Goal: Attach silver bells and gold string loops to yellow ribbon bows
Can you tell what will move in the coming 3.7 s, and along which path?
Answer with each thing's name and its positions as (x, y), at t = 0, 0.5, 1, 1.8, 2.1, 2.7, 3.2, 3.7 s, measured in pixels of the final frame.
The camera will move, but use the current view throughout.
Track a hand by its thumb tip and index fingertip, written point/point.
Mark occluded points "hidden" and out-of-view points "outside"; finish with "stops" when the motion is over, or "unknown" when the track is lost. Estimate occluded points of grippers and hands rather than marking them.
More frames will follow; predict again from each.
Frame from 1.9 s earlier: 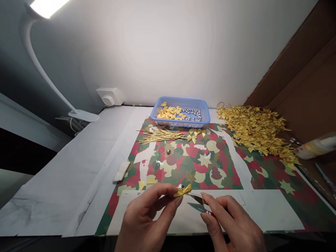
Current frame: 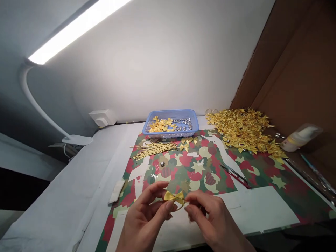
yellow ribbon bow with bell and loop: (175, 198) (176, 199) (179, 195) (181, 187) (177, 199) (171, 199) (182, 197) (185, 200)
left hand: (177, 197)/(168, 184) (178, 200)/(174, 193) (178, 196)/(177, 199) (170, 201)/(168, 183) (180, 205)/(184, 192) (178, 184)/(179, 196) (174, 186)/(180, 191) (186, 192)/(187, 204)
right hand: (190, 205)/(186, 211) (186, 199)/(181, 200) (185, 193)/(186, 204) (192, 192)/(183, 179) (185, 197)/(174, 188) (190, 196)/(187, 183) (190, 191)/(192, 205) (191, 189)/(192, 201)

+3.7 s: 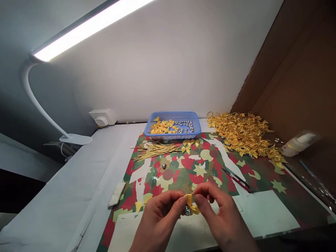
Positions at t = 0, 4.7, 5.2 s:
gold string with needle: hidden (218, 225) (202, 221)
left hand: (191, 195)/(192, 208) (216, 216)/(204, 230) (115, 209)/(117, 195)
right hand: (196, 192)/(196, 204) (260, 191)/(253, 208) unknown

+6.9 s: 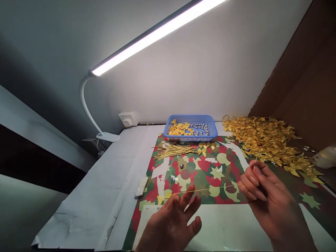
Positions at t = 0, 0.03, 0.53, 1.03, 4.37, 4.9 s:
gold string with needle: (210, 189) (209, 188) (207, 198) (209, 203) hidden hidden
left hand: (175, 200)/(174, 200) (173, 200)/(172, 199) (165, 194)/(165, 197) (168, 197)/(168, 207) (210, 226)/(212, 199) (141, 196)/(141, 184)
right hand: (252, 166)/(251, 167) (251, 167)/(250, 168) (243, 172)/(240, 175) (241, 176)/(236, 181) unknown

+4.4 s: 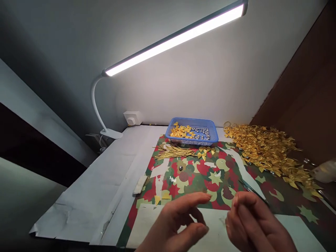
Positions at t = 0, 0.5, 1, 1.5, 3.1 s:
gold string with needle: hidden hidden (216, 224) (227, 203) (207, 205)
left hand: (205, 226)/(209, 200) (139, 193)/(139, 182) (163, 193)/(169, 183) (214, 212)/(219, 220) (154, 195)/(156, 208)

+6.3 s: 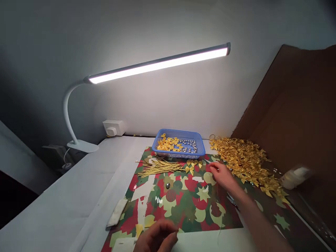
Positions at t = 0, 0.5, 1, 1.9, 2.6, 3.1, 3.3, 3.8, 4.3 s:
gold string with needle: (217, 200) (215, 197) (215, 205) outside outside outside outside outside outside
yellow ribbon bow: (198, 164) (198, 164) (199, 168) outside outside outside outside outside outside
right hand: (207, 164)/(208, 165) (202, 165)/(204, 163) (197, 169)/(200, 168) outside outside outside outside outside outside

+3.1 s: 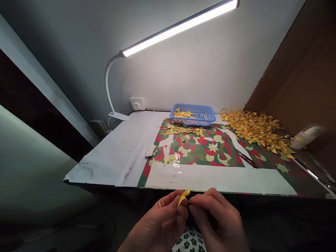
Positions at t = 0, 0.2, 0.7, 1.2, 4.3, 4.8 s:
gold string with needle: (215, 185) (219, 183) (222, 182) (218, 182) (213, 184) (208, 183)
yellow ribbon bow: (184, 197) (186, 197) (194, 196) (198, 204) (199, 164) (201, 161)
left hand: (184, 201)/(180, 193) (185, 202)/(182, 192) (194, 197)/(189, 191) (194, 198)/(194, 200) (192, 167)/(197, 166) (186, 138)/(185, 136)
right hand: (194, 206)/(187, 210) (195, 205)/(190, 211) (200, 205)/(193, 214) (204, 206)/(195, 213) (238, 168)/(235, 173) (213, 162)/(209, 168)

